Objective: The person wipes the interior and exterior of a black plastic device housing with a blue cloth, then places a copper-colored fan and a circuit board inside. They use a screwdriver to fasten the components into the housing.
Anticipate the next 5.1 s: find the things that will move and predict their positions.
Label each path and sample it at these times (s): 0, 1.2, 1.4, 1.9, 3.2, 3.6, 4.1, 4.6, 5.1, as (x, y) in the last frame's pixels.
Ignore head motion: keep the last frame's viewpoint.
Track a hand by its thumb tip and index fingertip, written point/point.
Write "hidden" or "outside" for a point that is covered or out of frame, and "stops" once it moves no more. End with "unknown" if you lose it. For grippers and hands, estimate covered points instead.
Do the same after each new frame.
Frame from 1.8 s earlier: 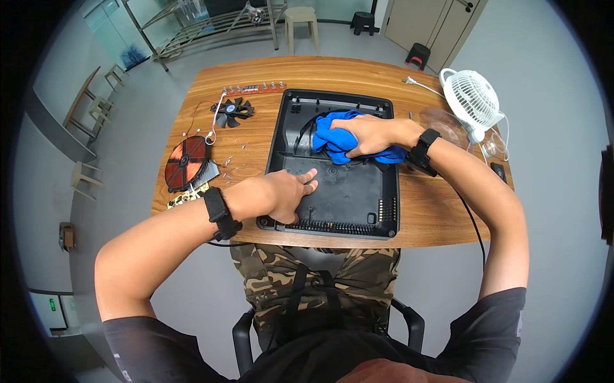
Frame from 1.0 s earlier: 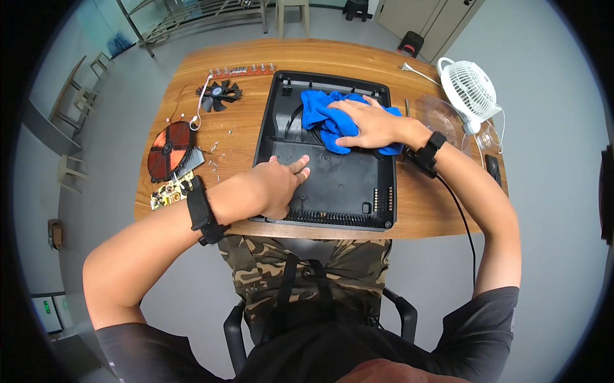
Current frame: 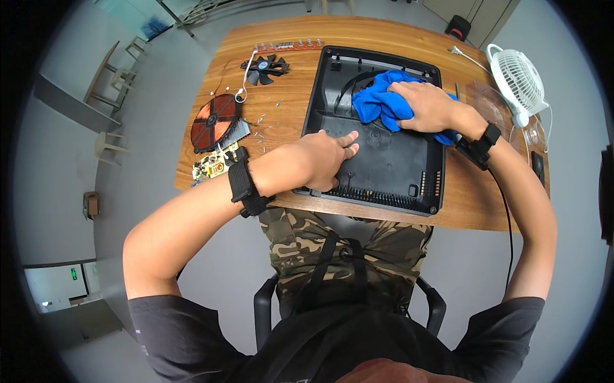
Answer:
blue cloth: (390, 101) (384, 101) (384, 106) (384, 108) (378, 102) (417, 65) (413, 142) (416, 167) (412, 184)
left hand: (331, 183)/(354, 147) (332, 199)/(371, 182) (330, 200)/(369, 184) (331, 198)/(369, 182) (332, 198)/(368, 183) (333, 199)/(368, 184) (334, 199)/(368, 183) (334, 199)/(367, 182) (325, 202)/(358, 187)
right hand: (403, 122)/(391, 92) (387, 116)/(386, 88) (387, 130)/(381, 100) (386, 126)/(378, 101) (379, 125)/(373, 97) (412, 90)/(403, 53) (411, 177)/(410, 147) (424, 198)/(411, 176) (422, 226)/(404, 193)

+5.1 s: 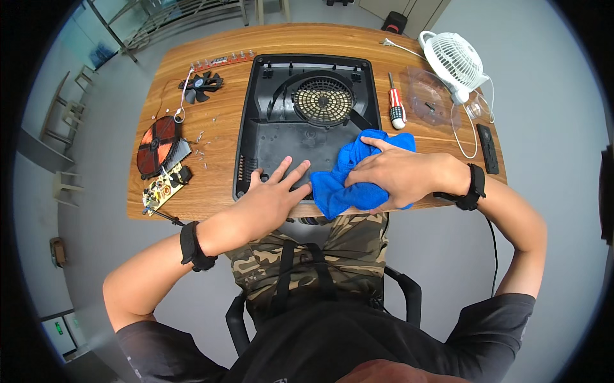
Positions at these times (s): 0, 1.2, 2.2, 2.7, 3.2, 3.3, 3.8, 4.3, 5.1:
blue cloth: (355, 174) (346, 171) (313, 164) (317, 170) (321, 143) (299, 128) (269, 153) (275, 155) (277, 151)
left hand: (273, 209)/(303, 188) (274, 203)/(306, 184) (278, 206)/(303, 188) (250, 197)/(256, 179) (244, 169)/(237, 165) (245, 169)/(240, 166) (244, 171)/(238, 164) (248, 171)/(242, 166) (247, 173)/(242, 176)
right hand: (374, 214)/(349, 185) (351, 207)/(342, 172) (312, 203)/(300, 156) (313, 210)/(303, 172) (306, 160)/(306, 127) (287, 150)/(289, 115) (268, 194)/(261, 152) (277, 182)/(273, 158) (282, 179)/(271, 154)

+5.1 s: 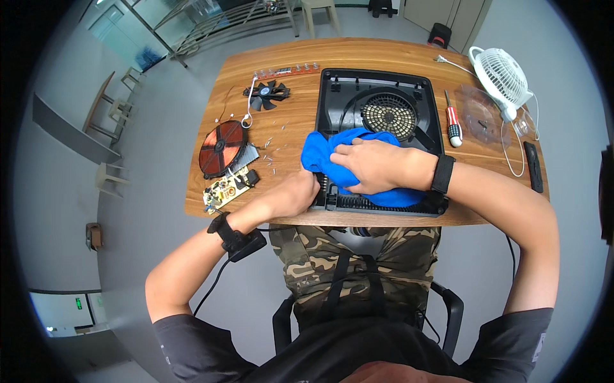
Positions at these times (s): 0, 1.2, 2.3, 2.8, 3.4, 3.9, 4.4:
blue cloth: (343, 163) (327, 182) (351, 190) (565, 166) (513, 214) (528, 255) (528, 255)
black plastic housing shell: (378, 140) (378, 139) (383, 142) (379, 148) (380, 141) (382, 140) (339, 122)
left hand: (315, 182)/(309, 184) (314, 183)/(310, 200) (318, 189)/(319, 200) (312, 162)/(300, 174) (318, 140)/(302, 150) (319, 140)/(306, 149) (282, 92)/(264, 106)
right hand: (349, 189)/(338, 165) (342, 216)/(321, 193) (354, 206)/(338, 194) (448, 128)/(432, 99) (474, 204)/(477, 168) (430, 147)/(447, 149) (388, 143)/(408, 156)

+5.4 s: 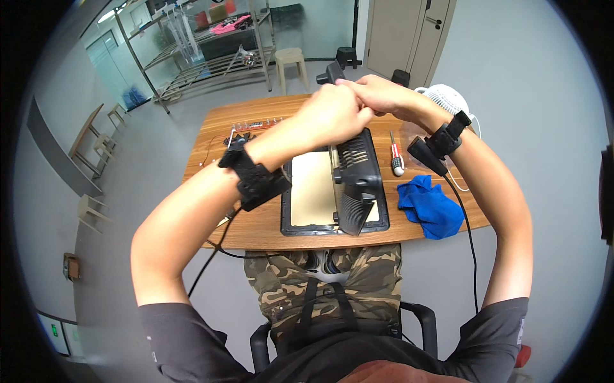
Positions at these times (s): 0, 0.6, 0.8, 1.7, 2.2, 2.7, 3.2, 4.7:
blue cloth: (430, 206) (430, 206) (430, 206) (430, 206) (430, 206) (430, 206) (427, 185) (382, 166)
black plastic housing shell: (353, 158) (394, 163) (396, 171) (354, 169) (336, 176) (334, 180) (335, 184) (335, 188)
left hand: (366, 114)/(352, 119) (338, 158)/(331, 175) (354, 157)/(348, 182) (322, 141)/(300, 153) (308, 161)/(286, 164) (306, 167)/(284, 165) stops
right hand: (340, 86)/(355, 112) (415, 120)/(430, 138) (415, 138)/(429, 147) (387, 145)/(392, 165) (365, 153)/(377, 168) (368, 152)/(386, 169) (428, 202)/(437, 189) (354, 176)/(361, 150)

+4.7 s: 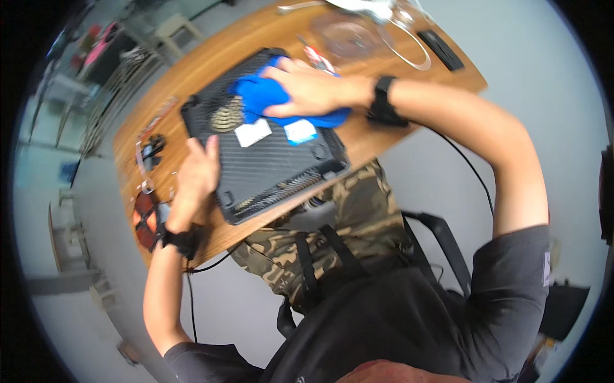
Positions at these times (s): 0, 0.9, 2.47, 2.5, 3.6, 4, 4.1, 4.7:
blue cloth: (278, 98) (262, 77) (218, 68) (221, 64) (188, 91) (164, 123) (163, 131) (182, 125)
black plastic housing shell: (263, 136) (262, 140) (260, 134) (260, 134) (261, 132) (258, 131) (258, 130) (246, 139)
left hand: (214, 137)/(196, 148) (214, 140)/(195, 130) (222, 141)/(201, 133) (222, 141)/(202, 132) (224, 137)/(203, 129) (225, 135)/(207, 129) (225, 133)/(208, 130) (247, 211)/(223, 172)
right hand: (271, 115)/(265, 78) (250, 85)/(251, 58) (231, 65)/(233, 61) (239, 59)/(242, 56) (195, 92)/(204, 79) (201, 123)/(188, 121) (205, 124)/(190, 124) (206, 128)/(186, 128)

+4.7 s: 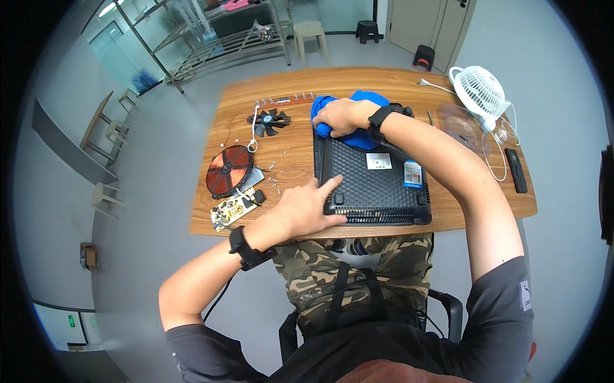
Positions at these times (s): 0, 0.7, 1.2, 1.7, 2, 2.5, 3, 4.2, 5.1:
blue cloth: (351, 124) (358, 142) (385, 169) (430, 150) (431, 164) (430, 180) (448, 203) (417, 187) (395, 171)
left hand: (343, 217)/(337, 178) (341, 218)/(339, 181) (339, 219)/(336, 180) (338, 219)/(336, 178) (338, 221)/(334, 180) (339, 217)/(328, 176) (339, 213)/(330, 174) (327, 208)/(332, 176) (326, 209)/(332, 174)
right hand: (333, 136)/(314, 125) (334, 160)/(316, 154) (389, 203)/(366, 194) (418, 148)/(404, 131) (421, 162)/(414, 138) (417, 158)/(420, 142) (437, 204)/(434, 190) (425, 219)/(412, 217) (393, 193)/(378, 181)

